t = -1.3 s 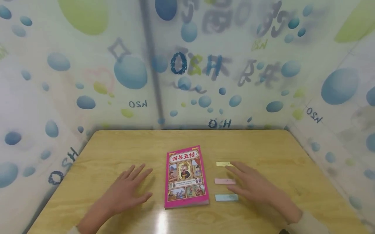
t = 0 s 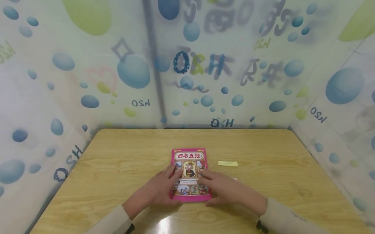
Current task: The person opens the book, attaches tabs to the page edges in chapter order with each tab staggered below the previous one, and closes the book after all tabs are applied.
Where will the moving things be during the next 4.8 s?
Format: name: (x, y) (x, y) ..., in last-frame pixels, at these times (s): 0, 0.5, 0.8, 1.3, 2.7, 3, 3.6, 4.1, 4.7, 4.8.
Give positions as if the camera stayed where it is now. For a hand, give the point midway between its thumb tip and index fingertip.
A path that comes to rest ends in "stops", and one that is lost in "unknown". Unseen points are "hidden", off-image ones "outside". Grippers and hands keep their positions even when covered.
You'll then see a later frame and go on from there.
pink illustrated book: (190, 174) (189, 174) (190, 173) (189, 171) (185, 172) (182, 172) (177, 171) (173, 172) stops
left hand: (179, 185) (178, 187) (178, 187) (183, 181) (164, 166) (157, 168) (156, 176) (162, 184) (165, 186) (165, 186)
right hand: (197, 194) (197, 193) (199, 189) (196, 180) (195, 189) (196, 189) (197, 188) (198, 187) (202, 183) (202, 181)

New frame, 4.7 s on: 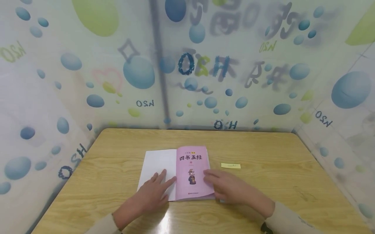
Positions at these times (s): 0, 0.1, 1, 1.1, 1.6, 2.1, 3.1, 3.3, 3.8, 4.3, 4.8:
left hand: (168, 186) (168, 186) (183, 175) (185, 175) (186, 174) (184, 171) (180, 168) (176, 167) (168, 172) (154, 176) (161, 188)
right hand: (205, 185) (205, 182) (202, 168) (201, 168) (196, 167) (198, 169) (200, 175) (199, 176) (198, 181) (199, 192) (200, 191)

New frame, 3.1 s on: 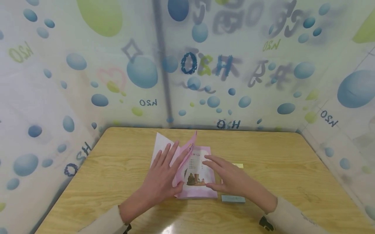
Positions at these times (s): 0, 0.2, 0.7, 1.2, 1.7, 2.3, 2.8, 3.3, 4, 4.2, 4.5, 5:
left hand: (182, 167) (178, 166) (170, 171) (157, 175) (164, 186) (172, 182) (172, 182) (176, 181) (179, 174) (181, 173) (186, 174) (198, 170)
right hand: (202, 174) (202, 175) (200, 180) (201, 191) (202, 190) (202, 190) (202, 191) (203, 191) (206, 180) (206, 178) (206, 175) (200, 164)

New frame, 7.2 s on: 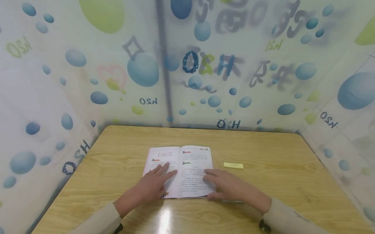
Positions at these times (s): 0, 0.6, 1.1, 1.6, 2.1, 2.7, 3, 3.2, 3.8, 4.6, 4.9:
left hand: (169, 181) (170, 176) (186, 178) (196, 180) (197, 175) (195, 177) (188, 186) (185, 187) (184, 182) (176, 178) (177, 173)
right hand: (202, 189) (207, 182) (205, 175) (203, 174) (203, 171) (205, 171) (209, 172) (210, 175) (188, 189) unknown

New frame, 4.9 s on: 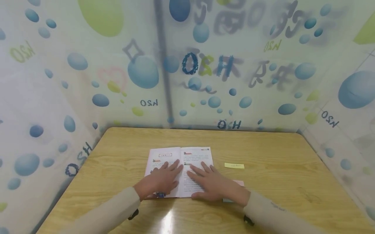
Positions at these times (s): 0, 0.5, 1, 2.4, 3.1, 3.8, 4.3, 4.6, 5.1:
yellow sticky tab pad: (234, 166) (234, 166) (234, 166) (234, 166) (230, 164) (230, 164) (231, 163) (229, 162) (220, 164)
left hand: (178, 174) (179, 158) (179, 178) (183, 175) (184, 182) (182, 183) (183, 181) (184, 174) (189, 170)

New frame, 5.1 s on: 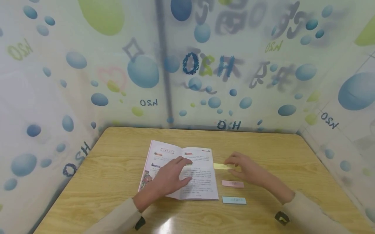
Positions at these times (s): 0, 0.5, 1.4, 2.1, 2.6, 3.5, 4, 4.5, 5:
yellow sticky tab pad: (224, 166) (213, 168) (203, 170) stops
left hand: (189, 171) (194, 171) (195, 173) stops
right hand: (223, 169) (212, 170) (203, 173) (204, 174) (204, 176) (206, 173) (204, 171) (203, 171) (206, 173)

